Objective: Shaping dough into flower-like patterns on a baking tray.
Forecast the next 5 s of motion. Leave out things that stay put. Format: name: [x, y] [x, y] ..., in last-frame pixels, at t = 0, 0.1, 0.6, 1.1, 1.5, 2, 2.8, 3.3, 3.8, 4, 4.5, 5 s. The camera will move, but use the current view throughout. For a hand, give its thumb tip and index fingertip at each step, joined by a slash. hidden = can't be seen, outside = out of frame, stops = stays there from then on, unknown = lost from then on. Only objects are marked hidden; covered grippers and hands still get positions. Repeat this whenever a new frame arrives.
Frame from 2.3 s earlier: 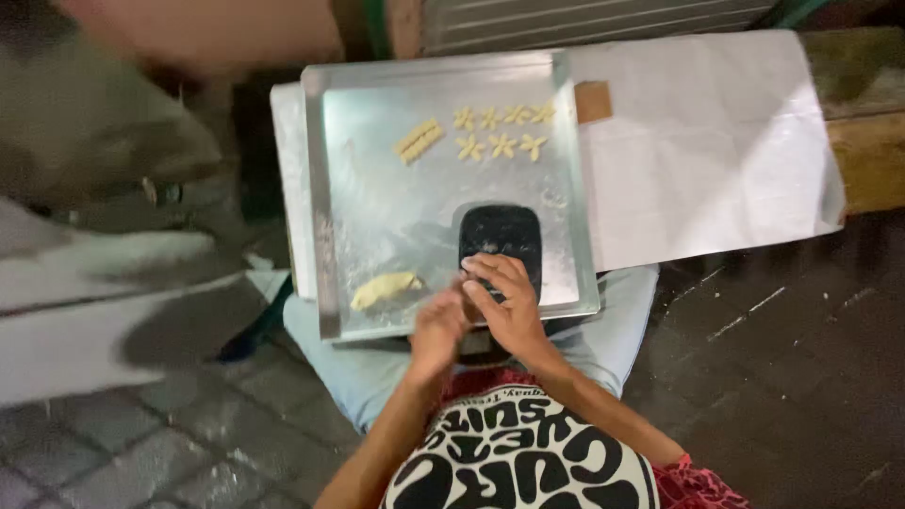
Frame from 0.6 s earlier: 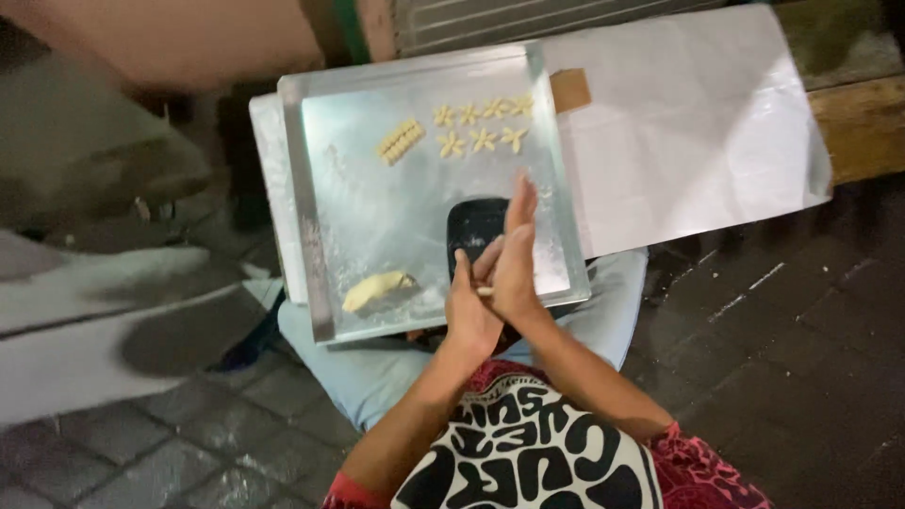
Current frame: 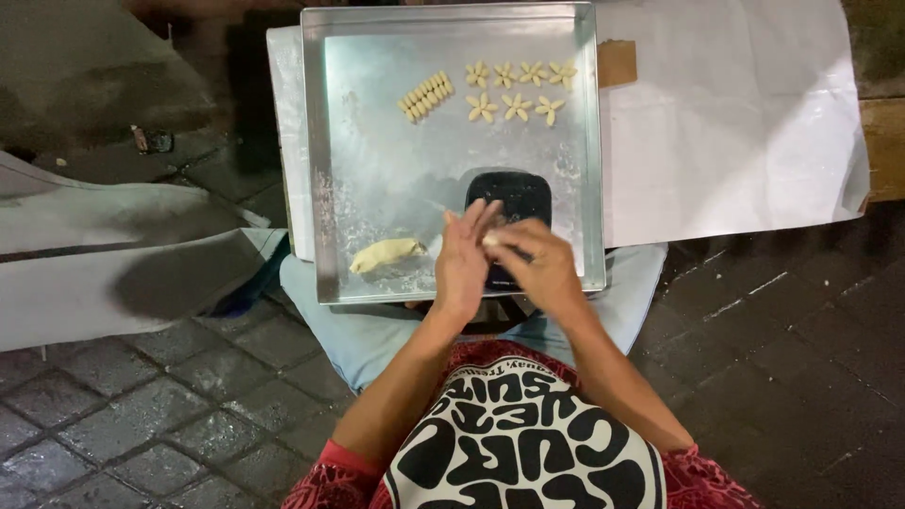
small dough petal: [491, 242] [521, 202] [562, 118] stops
small dough petal: hidden hidden hidden hidden hidden hidden hidden hidden [428, 251] [434, 253] [437, 281] [442, 285]
left hand: [445, 217]/[484, 200] [448, 233]/[449, 209] [415, 286]/[405, 257] [419, 284]/[414, 262] [421, 286]/[416, 261] [421, 290]/[417, 261] [406, 275]/[403, 246] [405, 275]/[402, 249] [404, 275]/[403, 248] [410, 274]/[400, 250] [432, 280]/[431, 269] [446, 287]/[440, 279]
right hand: [490, 256]/[488, 235] [523, 210]/[525, 198] [568, 125]/[569, 118] [565, 122]/[564, 113] [573, 127]/[571, 121] [573, 132]/[571, 119] [419, 259]/[420, 241] [416, 254]/[421, 237] [430, 249]/[429, 245] [442, 248]/[438, 242] [448, 274]/[441, 274] [453, 280]/[445, 289]

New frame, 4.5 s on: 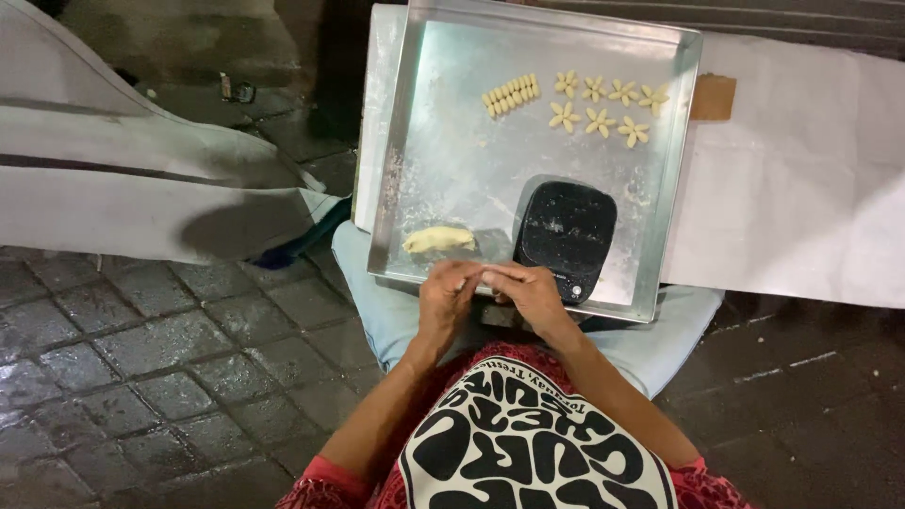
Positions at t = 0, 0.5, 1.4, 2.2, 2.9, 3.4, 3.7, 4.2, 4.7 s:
small dough petal: [482, 279] [487, 284] [488, 292] hidden hidden hidden hidden hidden [650, 130]
left hand: [479, 276]/[481, 265] [490, 286]/[488, 276] [492, 294]/[490, 278] [469, 294]/[477, 275] [471, 292]/[478, 274] stops
right hand: [493, 273]/[485, 272] [498, 280]/[487, 288] [500, 283]/[488, 291] [590, 255]/[582, 247] [616, 254]/[612, 247] [631, 249]/[625, 242] [638, 232]/[638, 222] [661, 161]/[659, 158] [644, 137]/[649, 127]

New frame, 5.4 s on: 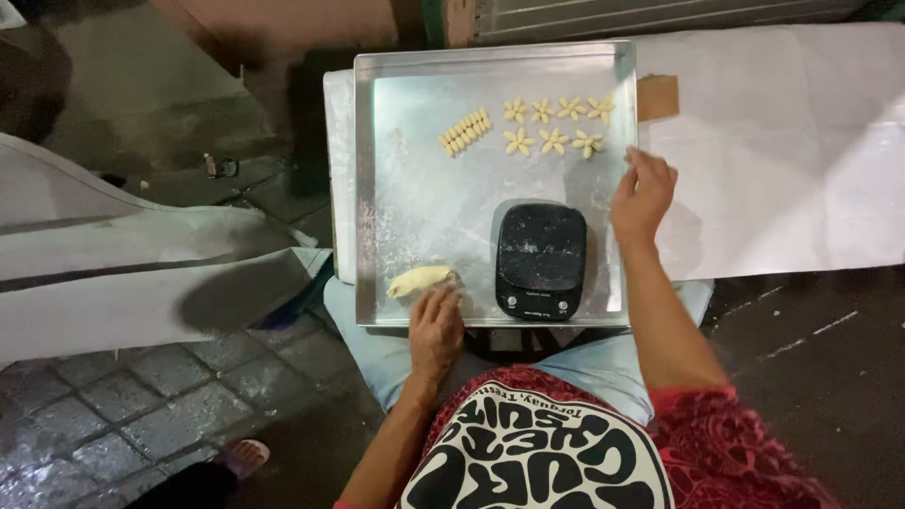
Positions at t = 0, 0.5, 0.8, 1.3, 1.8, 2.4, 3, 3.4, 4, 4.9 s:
large pale yellow dough lump: [420, 280] [430, 262] [481, 326] [488, 328] [512, 344] [516, 349] [502, 356] [444, 303] [413, 259] [429, 272]
left hand: [455, 314]/[455, 293] [444, 270]/[427, 254] [503, 345]/[477, 312] [472, 302]/[479, 303] [520, 379]/[524, 310] [546, 351]/[555, 350] [512, 399]/[539, 333] [465, 288]/[456, 292] [463, 226]/[431, 192] [477, 267]/[435, 231]
right hand: [632, 170]/[627, 151] [617, 259]/[644, 236] [488, 365]/[493, 300] [484, 354]/[477, 331] [515, 344]/[497, 353] [522, 398]/[525, 395] [509, 410]/[514, 418] [503, 351]/[502, 350] [598, 242]/[637, 225] [616, 255]/[635, 223]

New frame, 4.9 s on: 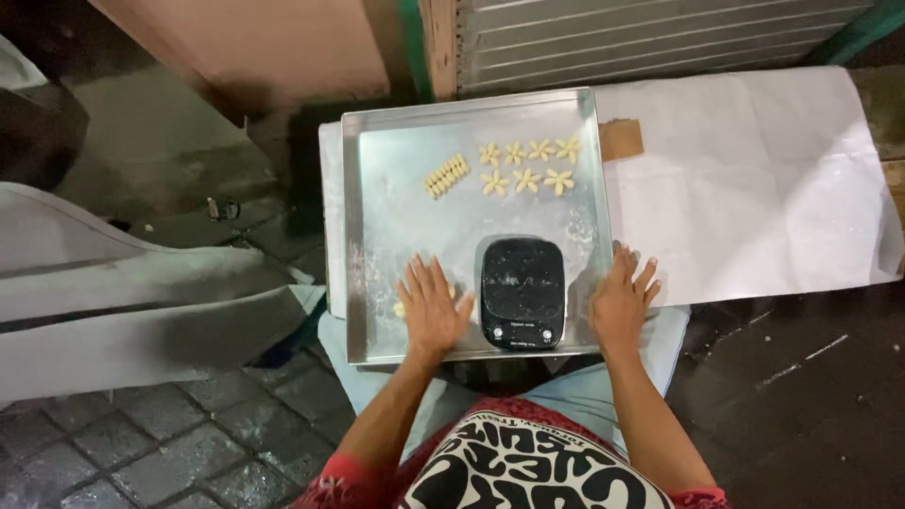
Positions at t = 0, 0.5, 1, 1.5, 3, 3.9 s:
large pale yellow dough lump: [424, 300] [425, 291] [428, 282] [437, 265] [421, 270] [425, 244]
left hand: [470, 294]/[429, 259] [470, 273]/[435, 245] [438, 307]/[427, 273] [450, 278]/[438, 244] [457, 268]/[448, 239] [433, 258]/[427, 228]

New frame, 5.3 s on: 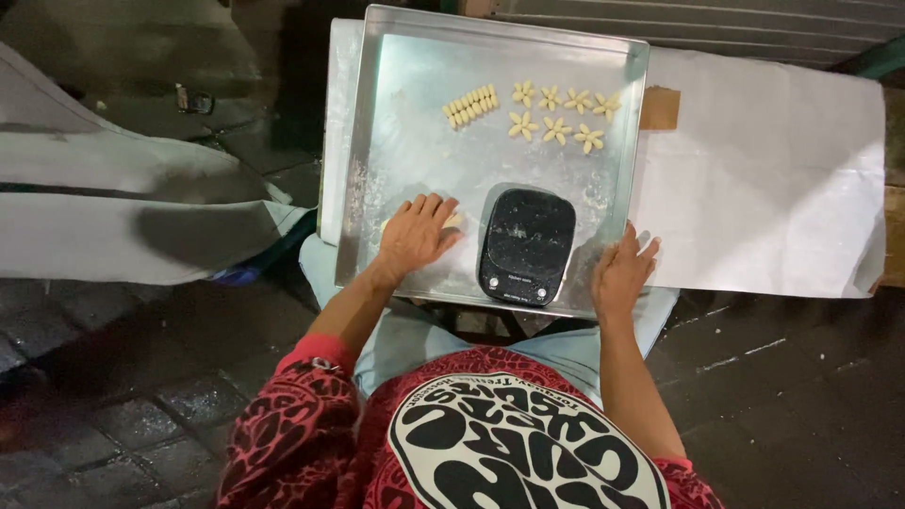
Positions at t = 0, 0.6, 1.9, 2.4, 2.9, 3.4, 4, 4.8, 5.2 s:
large pale yellow dough lump: [428, 222] [425, 221] [443, 282] [450, 280] [450, 274] [434, 269] [419, 274] stops
small dough piece: hidden hidden [467, 286] [472, 283] [478, 282] [495, 279] [544, 241] [536, 237] [483, 297]
left hand: [458, 236]/[452, 203] [431, 234]/[413, 210] [460, 299]/[465, 276] [464, 297]/[468, 275] [467, 296]/[471, 274] [464, 285]/[467, 264] [457, 281]/[457, 265] [466, 278]/[463, 254] [478, 296]/[483, 286]
right hand: [612, 246]/[626, 220] [610, 247]/[628, 222] [471, 287]/[477, 271] [470, 288]/[474, 277] [477, 286]/[479, 278] [496, 286]/[496, 278] [555, 250]/[561, 239] [537, 243]/[540, 230] [491, 307]/[486, 296]

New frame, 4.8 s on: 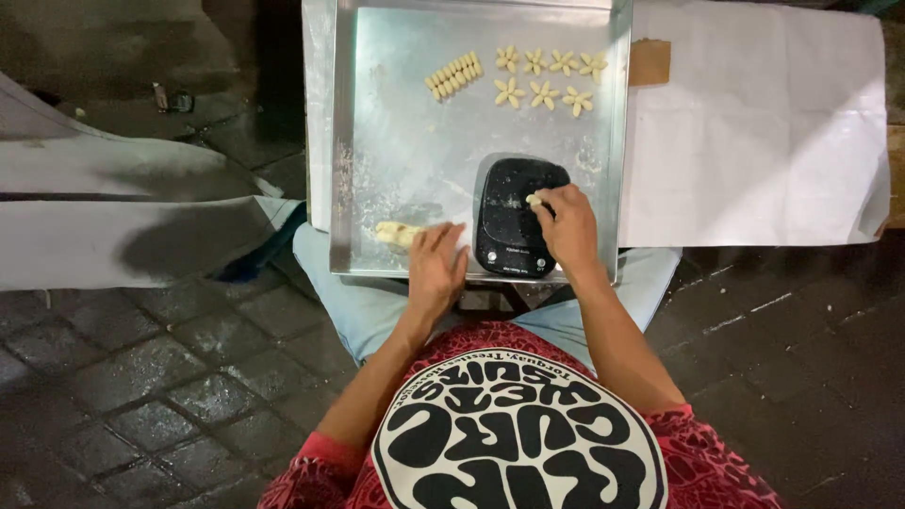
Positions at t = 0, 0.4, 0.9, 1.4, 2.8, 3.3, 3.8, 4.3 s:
small dough piece: [534, 201] [485, 265] [488, 269] [493, 276] [496, 277] [519, 250] hidden hidden
left hand: [467, 248]/[461, 224] [481, 265]/[485, 255] [476, 268]/[486, 275] [481, 270]/[488, 288] [482, 258]/[489, 288] [438, 240]/[450, 216] [480, 243]/[499, 270] [496, 248]/[545, 248]
right hand: [535, 207]/[538, 193] [494, 273]/[488, 263] [498, 274]/[498, 264] [500, 281]/[499, 271] [509, 269]/[502, 271] [524, 254]/[521, 242] [496, 267]/[497, 231] [526, 271]/[523, 189]

